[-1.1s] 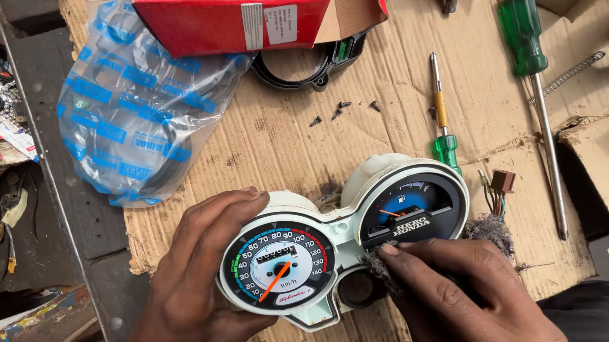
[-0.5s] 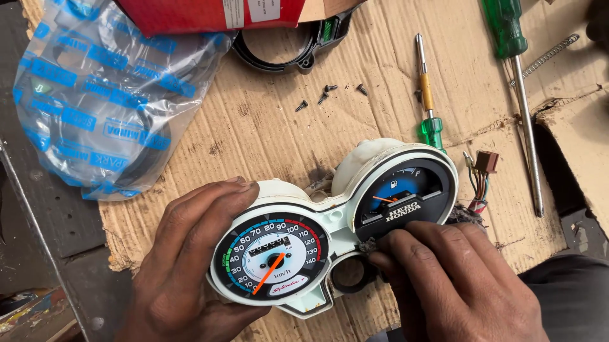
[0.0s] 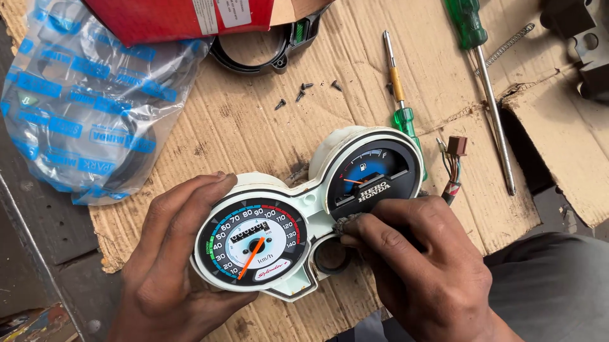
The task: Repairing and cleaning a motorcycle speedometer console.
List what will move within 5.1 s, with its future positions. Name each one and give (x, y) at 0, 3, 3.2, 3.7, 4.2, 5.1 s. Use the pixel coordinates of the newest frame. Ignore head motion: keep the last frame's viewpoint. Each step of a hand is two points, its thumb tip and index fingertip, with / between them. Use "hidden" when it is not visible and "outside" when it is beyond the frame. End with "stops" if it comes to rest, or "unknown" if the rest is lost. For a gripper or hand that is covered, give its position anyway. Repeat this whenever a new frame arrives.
white twin-dial speedometer console: (309, 211) outside stops
dark stringy cleaning rag: (346, 226) outside stops
blue-printed plastic bag: (90, 109) (90, 109) (90, 109) (90, 109) (125, 134) (135, 127)
black twin-lens console cover: (84, 119) (84, 119) (84, 119) (84, 119) (126, 133) (137, 126)

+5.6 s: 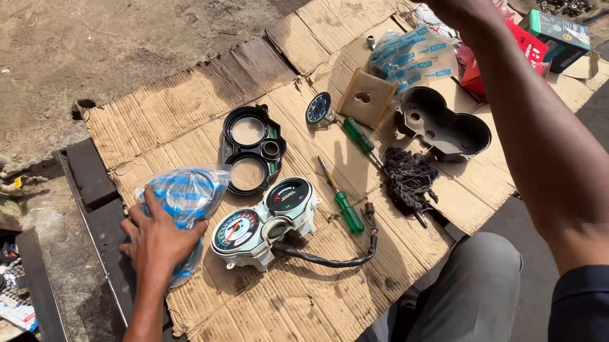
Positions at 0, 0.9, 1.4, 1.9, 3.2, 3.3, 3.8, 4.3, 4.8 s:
blue-printed plastic bag: (185, 209) (181, 205) (30, 174) (250, 122) (240, 130) (247, 131) (140, 115) outside (15, 222)
brown cardboard insert with hole: (366, 98) (366, 74) (406, 67) (521, 47) stops
small round fuel gauge: (321, 109) (321, 109) (313, 57) (340, 41) stops
black twin-lens console cover: (185, 209) (177, 211) outside (260, 151) (278, 150) (293, 151) (290, 130) (294, 99) (277, 154)
transparent protective film: hidden hidden hidden hidden hidden hidden hidden (289, 80) (250, 92)
left hand: (206, 226)/(144, 191) (204, 220)/(143, 185) (57, 166)/(51, 133) (192, 127)/(218, 109) (140, 124)/(164, 111) (144, 120)/(168, 118) (22, 112)/(59, 114) (67, 112)/(65, 88) (173, 103)/(177, 93)
right hand: (384, 32)/outside (332, 83)/(345, 94) (304, 87)/(303, 61) (270, 169)/(293, 104) (347, 105)/(334, 86) (343, 110)/(331, 101) (365, 108)/(335, 104) (382, 90)/(346, 94) (272, 149)/(316, 91)

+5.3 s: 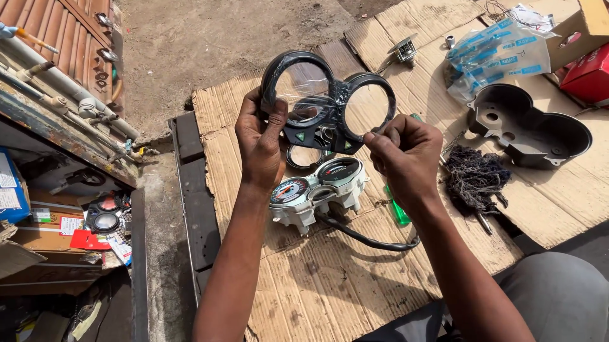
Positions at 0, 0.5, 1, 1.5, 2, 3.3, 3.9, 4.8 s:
black twin-lens console cover: (329, 103) (340, 103) (363, 104) (374, 116) (325, 99) (313, 91) (302, 89) (296, 85)
transparent protective film: (329, 97) (348, 92) (390, 102) (411, 110) (466, 85) (462, 82) (456, 80) (488, 100)
left hand: (280, 103)/(275, 89) (287, 102)/(290, 85) (333, 123)/(344, 117) (315, 115)/(326, 110) (254, 107)/(260, 98) (235, 97)/(243, 92) (236, 106)/(238, 92) (228, 103)/(230, 92)
right hand: (369, 135)/(381, 142) (354, 141)/(397, 86) (345, 146)/(373, 103) (393, 119)/(397, 102) (486, 94)/(498, 84) (493, 93)/(498, 88) (490, 93)/(495, 88) (518, 96)/(523, 89)

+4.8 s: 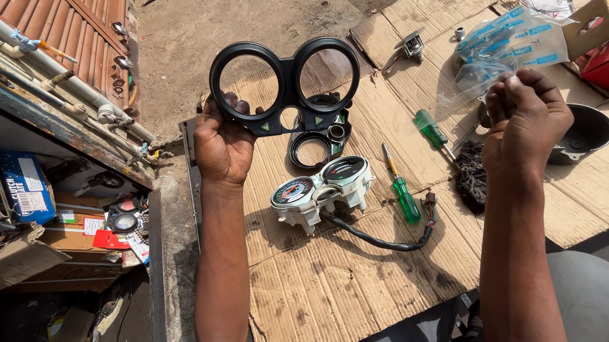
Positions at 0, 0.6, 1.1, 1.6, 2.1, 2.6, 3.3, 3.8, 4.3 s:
black twin-lens console cover: (286, 85) (312, 94) (345, 96) (472, 55) (489, 52) (494, 53) (534, 31) (556, 46) outside
console cover with silver rings: (318, 144) (318, 144) (318, 144) (318, 144) (321, 124) (293, 81) (303, 20) (404, 3) (495, 51)
transparent protective film: (471, 87) (365, 128) stops
left hand: (221, 108)/(222, 97) (241, 110)/(245, 97) (256, 102)/(270, 83) (291, 150)/(262, 130) (330, 144)/(286, 105) (275, 119)/(288, 61) (264, 21)/(276, 6) (382, 55)/(373, 17) (460, 83)/(467, 73)
right hand: (516, 80)/(521, 73) (381, 136)/(453, 43) (349, 160)/(399, 65) (468, 88)/(447, 57) (471, 84)/(458, 62) (471, 92)/(481, 50) (497, 96)/(498, 52) (486, 125)/(586, 71) (595, 153)/outside

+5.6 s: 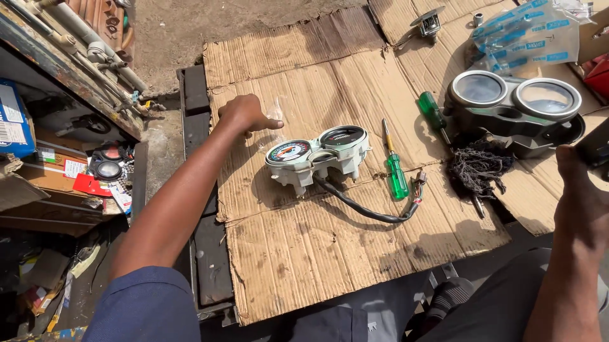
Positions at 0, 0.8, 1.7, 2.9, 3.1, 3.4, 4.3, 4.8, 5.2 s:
white twin-dial speedometer console: (317, 156) (317, 156) (317, 156) (317, 156) (317, 156) (317, 156) (317, 156) (317, 156) (336, 183)
black twin-lens console cover: (596, 144) (546, 117) (505, 122) (496, 129) (497, 131) (496, 131) (316, 92) (315, 128) (325, 168)
transparent protective film: (272, 122) (343, 68) stops
left hand: (280, 126)/(254, 121) (464, 98)/(492, 5) (467, 156)/(454, 65) (502, 60)/(428, 125) (500, 63)/(425, 127) (501, 64)/(424, 125) (316, 129)/(260, 90) (320, 160)/(260, 123) (325, 219)/(260, 147)
right hand: (560, 164)/(572, 162) (497, 170)/outside (525, 186)/outside (594, 153)/(577, 159) (594, 155)/(575, 160) (592, 155)/(574, 161) (385, 92)/(381, 74) (357, 138)/(373, 112) (396, 167)/(396, 151)

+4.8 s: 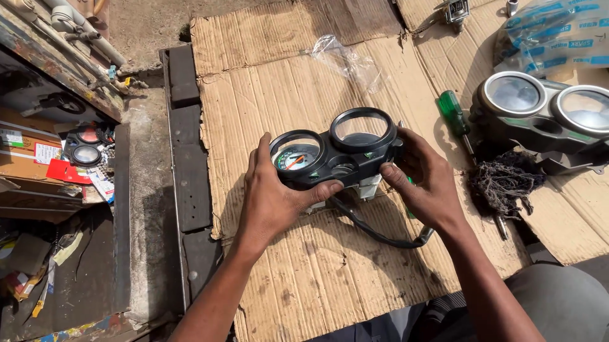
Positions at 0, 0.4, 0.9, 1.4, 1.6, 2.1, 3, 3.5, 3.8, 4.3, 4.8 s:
white twin-dial speedometer console: (331, 171) (349, 208) (348, 221) (348, 217) (346, 218) (346, 213) (341, 205) (346, 213) (343, 187) (341, 199) (341, 203)
black twin-lens console cover: (333, 152) (345, 202) (346, 213) (350, 213) (350, 215) (344, 217) (336, 211) (338, 214) (337, 191) (338, 199) (341, 206)
left hand: (341, 194)/(266, 140) (344, 264)/(269, 176) (341, 277)/(280, 189) (343, 274)/(288, 189) (343, 275)/(288, 189) (339, 282)/(275, 191) (326, 266)/(272, 181) (328, 266)/(272, 185) (322, 245)/(274, 161) (325, 253)/(279, 168) (351, 225)/(327, 179)
right hand: (383, 168)/(399, 133) (432, 210)/(425, 183) (427, 213)/(424, 201) (429, 213)/(426, 198) (426, 212)/(425, 194) (420, 212)/(411, 185) (396, 219)/(404, 172) (368, 263)/(402, 174) (369, 238)/(398, 150) (371, 247)/(398, 161) (372, 254)/(407, 170)

